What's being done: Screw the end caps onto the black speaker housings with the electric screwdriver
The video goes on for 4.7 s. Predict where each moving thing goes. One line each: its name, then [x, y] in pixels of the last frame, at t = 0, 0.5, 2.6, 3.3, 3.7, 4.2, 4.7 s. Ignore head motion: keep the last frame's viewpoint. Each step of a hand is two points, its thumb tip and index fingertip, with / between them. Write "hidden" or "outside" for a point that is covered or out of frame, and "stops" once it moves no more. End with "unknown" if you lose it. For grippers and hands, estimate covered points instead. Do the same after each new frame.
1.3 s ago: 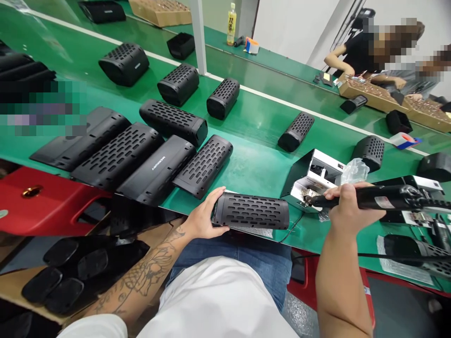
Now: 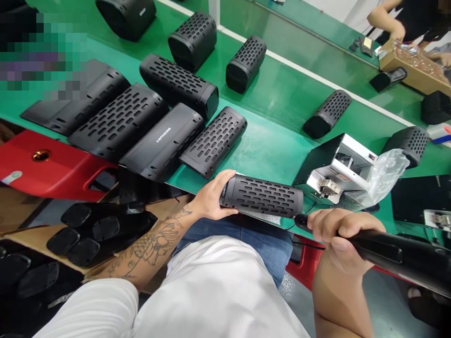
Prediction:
black electric screwdriver: [381, 251] [423, 198] [343, 270] [331, 252] [421, 218] [414, 203] [299, 250]
left hand: [236, 212]/[234, 172] [235, 211]/[233, 173] [242, 211]/[250, 181] [244, 217]/[245, 179] [242, 213]/[243, 176] [243, 214]/[243, 175] [245, 216]/[246, 176]
right hand: [326, 238]/[340, 239] [396, 183]/[404, 188] [311, 273]/[319, 245] [274, 250]/[288, 241] [406, 203]/[400, 204] [392, 184]/[388, 194] [253, 245]/[270, 227]

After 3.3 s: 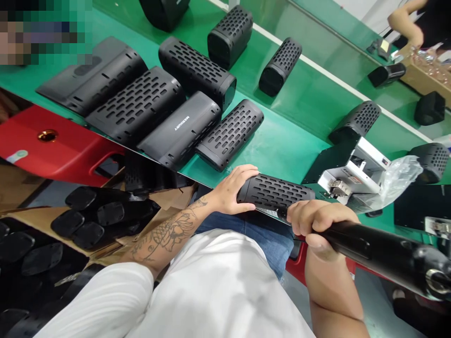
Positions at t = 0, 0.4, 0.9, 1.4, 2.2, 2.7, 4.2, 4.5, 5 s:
black electric screwdriver: [363, 246] [448, 221] [433, 208] [345, 240] [307, 229] [299, 232] outside outside [401, 225]
black perforated speaker housing: [276, 194] [277, 194] [278, 195] [277, 194] [270, 192] [267, 192] [268, 183] stops
left hand: [255, 210]/[260, 174] [253, 207]/[259, 170] [253, 208]/[258, 169] [255, 209]/[262, 170] [258, 208]/[264, 169] [259, 211]/[264, 170] [276, 205]/[296, 177] stops
right hand: [302, 241]/[315, 234] [434, 206]/[425, 207] [413, 188]/[406, 198] [293, 233]/[308, 219] [254, 234]/[266, 220] [251, 240]/[264, 220] [447, 215]/[417, 217] [441, 262]/[393, 225] [364, 225]/[355, 216]

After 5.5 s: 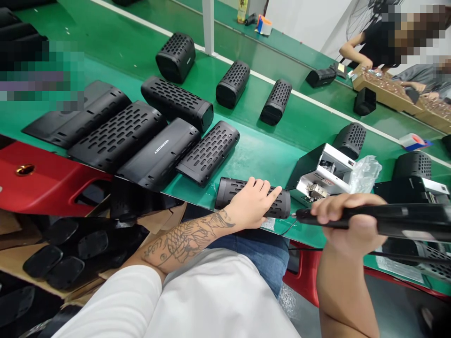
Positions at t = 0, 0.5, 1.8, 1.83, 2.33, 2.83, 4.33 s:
black electric screwdriver: [388, 220] [378, 194] [386, 195] [385, 195] [339, 249] [335, 251] [306, 234]
left hand: [265, 215]/[278, 186] [258, 218]/[269, 186] [256, 217]/[270, 191] [256, 217]/[269, 191] [256, 219]/[272, 193] [258, 213]/[265, 219] [250, 213]/[268, 212]
right hand: [353, 211]/[345, 204] [357, 183]/[357, 195] [367, 183]/[363, 191] [368, 183]/[364, 193] [326, 263]/[310, 233] [360, 281]/[332, 235] [262, 241]/[271, 230]

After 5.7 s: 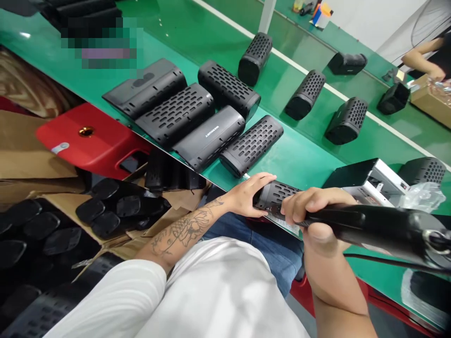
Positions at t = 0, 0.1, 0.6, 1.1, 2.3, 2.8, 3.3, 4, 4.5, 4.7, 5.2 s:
black electric screwdriver: [356, 225] [341, 218] [324, 229] [320, 231] [430, 285] [430, 284] [429, 282] [445, 225] outside [447, 296] [422, 288]
black perforated speaker housing: [285, 200] [283, 200] [283, 200] [284, 201] [434, 135] [393, 149] [413, 159] stops
black perforated speaker housing: [346, 120] [346, 120] [346, 120] [346, 120] [346, 120] [346, 120] outside [288, 206] [293, 206] stops
left hand: [263, 213]/[276, 177] [263, 214]/[277, 177] [266, 217]/[278, 178] [266, 217]/[278, 180] [420, 152]/[410, 125] [384, 147]/[377, 135] [385, 125]/[368, 113] [253, 205]/[289, 206] [269, 214]/[292, 204] stops
right hand: [308, 228]/[308, 210] [296, 225]/[299, 212] [281, 236]/[286, 221] [275, 231]/[289, 221] [433, 296]/[393, 266] unknown

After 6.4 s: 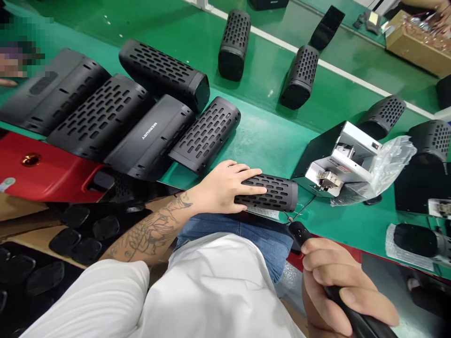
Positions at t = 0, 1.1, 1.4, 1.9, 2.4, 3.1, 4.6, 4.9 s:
black electric screwdriver: [345, 300] [355, 287] [368, 254] [367, 254] [430, 187] outside outside [390, 328]
black perforated speaker housing: [300, 77] [300, 77] [300, 77] [300, 77] [300, 77] [321, 72] [273, 134] [273, 134]
left hand: [244, 203]/[264, 191] [244, 204]/[264, 192] [244, 205]/[265, 192] [244, 206]/[265, 193] [274, 159]/[292, 130] [326, 98]/[310, 80] [275, 225]/[276, 226] [273, 243]/[266, 246]
right hand: [338, 313]/[343, 305] [336, 299]/[346, 276] [332, 253]/[339, 239] [315, 253]/[326, 248] [408, 166]/[391, 179] outside unknown

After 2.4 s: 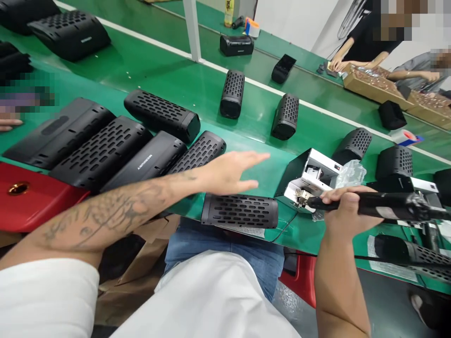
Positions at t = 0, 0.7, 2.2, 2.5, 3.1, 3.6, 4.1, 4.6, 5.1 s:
black electric screwdriver: [366, 204] [419, 258] outside [338, 328] [306, 275] [271, 262] [283, 266] [359, 208] [275, 298]
black perforated speaker housing: [240, 211] [240, 211] [240, 211] [240, 211] [247, 210] [248, 211] [245, 211] [249, 212] [253, 212]
black perforated speaker housing: [285, 115] [290, 110] [255, 160] stops
left hand: [254, 183]/[267, 158] [297, 128]/[283, 114] [254, 244]/[257, 244] [249, 260]/[247, 265] [221, 225]/[232, 199] [223, 226]/[234, 201] [222, 225]/[232, 201] [227, 229]/[226, 196] [228, 233]/[227, 193]
right hand: [348, 188]/[343, 197] [424, 263]/[406, 244] outside outside [280, 274]/[280, 248] [234, 263]/[248, 251] [255, 263]/[265, 247] [344, 191]/[338, 197] [259, 326]/[264, 277]

